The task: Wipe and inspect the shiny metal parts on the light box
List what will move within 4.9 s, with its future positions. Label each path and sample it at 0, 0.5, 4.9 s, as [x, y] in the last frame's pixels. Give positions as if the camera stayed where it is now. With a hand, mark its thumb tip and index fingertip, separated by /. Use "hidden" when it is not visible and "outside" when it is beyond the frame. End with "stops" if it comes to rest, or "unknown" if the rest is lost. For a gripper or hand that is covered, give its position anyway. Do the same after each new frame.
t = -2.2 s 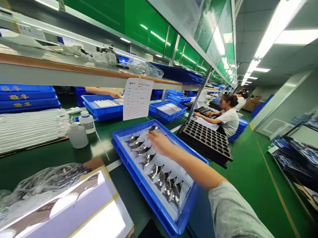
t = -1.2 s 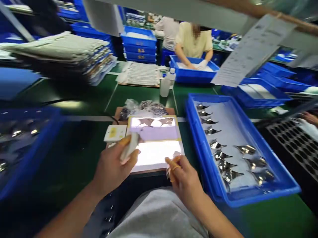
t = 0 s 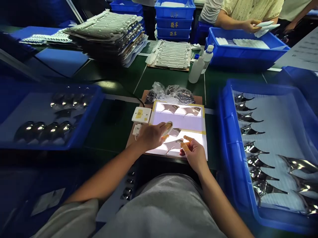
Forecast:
white wiping pad: [166, 128] [152, 129] hidden
left hand: [164, 136]/[171, 125] [157, 134]/[157, 124] unknown
right hand: [181, 143]/[182, 137] [178, 142]/[180, 138] [312, 195]/[306, 188]

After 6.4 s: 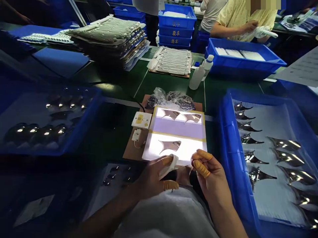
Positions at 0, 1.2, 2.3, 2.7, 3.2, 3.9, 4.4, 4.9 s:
white wiping pad: [168, 166] [149, 148] [165, 139] [147, 139] [147, 141] [150, 144] [151, 144] [161, 143]
shiny curved metal part: [183, 176] [169, 153] [172, 154] stops
left hand: [179, 183]/[177, 161] [153, 153]/[155, 143] [167, 146]/[171, 135] [154, 143]/[152, 131] [153, 146]/[151, 135] [155, 148]/[154, 138] [156, 147]/[156, 138] [163, 147]/[165, 137]
right hand: [194, 162]/[198, 152] [176, 145]/[183, 140] [178, 151]/[181, 146] [181, 147]/[182, 146] [179, 147]/[180, 147] [180, 149]/[181, 148] [178, 147]/[179, 147] [179, 149]/[178, 149]

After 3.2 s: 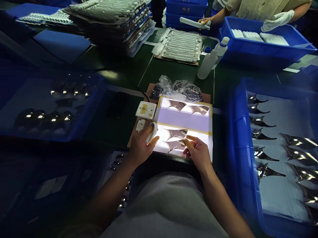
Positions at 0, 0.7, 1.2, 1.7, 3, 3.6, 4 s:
white wiping pad: [152, 132] [155, 135] [155, 135] [166, 134] hidden [170, 133] [168, 131]
shiny curved metal part: [176, 145] [175, 147] [176, 146] [177, 147] [278, 152] [292, 119] [293, 122]
left hand: [158, 136]/[156, 125] [159, 138]/[159, 129] [161, 138]/[161, 129] [167, 138]/[170, 129] unknown
right hand: [184, 139]/[185, 139] [185, 141]/[185, 140] [183, 139]/[183, 139] [184, 141]/[182, 140] [313, 152]/[296, 141] outside [258, 168]/[258, 152]

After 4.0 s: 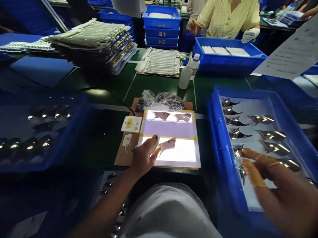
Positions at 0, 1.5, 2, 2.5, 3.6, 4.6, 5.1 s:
white wiping pad: [154, 143] [146, 138] [138, 143] [149, 148] [156, 160] [149, 150] [141, 151]
shiny curved metal part: [243, 173] [245, 167] [252, 176] [206, 161] [165, 161] [162, 152] [162, 152]
left hand: [158, 148]/[158, 138] [153, 142]/[151, 133] [147, 146]/[143, 135] [158, 155]/[154, 141] [155, 167]/[161, 154] [156, 154]/[156, 144] [146, 153]/[144, 144]
right hand: [232, 169]/[231, 153] [252, 160]/[252, 158] [254, 167]/[257, 170] [229, 170]/[232, 154] [169, 169]/[174, 156] [223, 159]/[223, 153] [237, 145]/[242, 149]

